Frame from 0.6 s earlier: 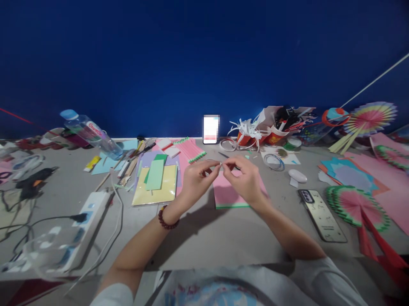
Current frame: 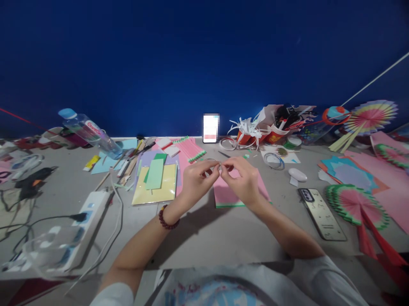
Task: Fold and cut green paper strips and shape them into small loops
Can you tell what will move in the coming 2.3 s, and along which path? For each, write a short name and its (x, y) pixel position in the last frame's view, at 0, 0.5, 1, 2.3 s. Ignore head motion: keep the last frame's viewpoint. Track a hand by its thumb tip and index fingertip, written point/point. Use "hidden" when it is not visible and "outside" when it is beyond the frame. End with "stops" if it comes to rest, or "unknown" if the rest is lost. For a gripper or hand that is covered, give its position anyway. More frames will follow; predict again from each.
light green paper strip: (220, 167) (219, 165) (216, 161) (226, 156)
left hand: (218, 167)/(222, 167) (216, 166)/(218, 169) (209, 157)/(209, 160) (200, 157)/(203, 156)
right hand: (225, 166)/(221, 170) (223, 166)/(221, 169) (225, 164)/(225, 164) (234, 154)/(235, 156)

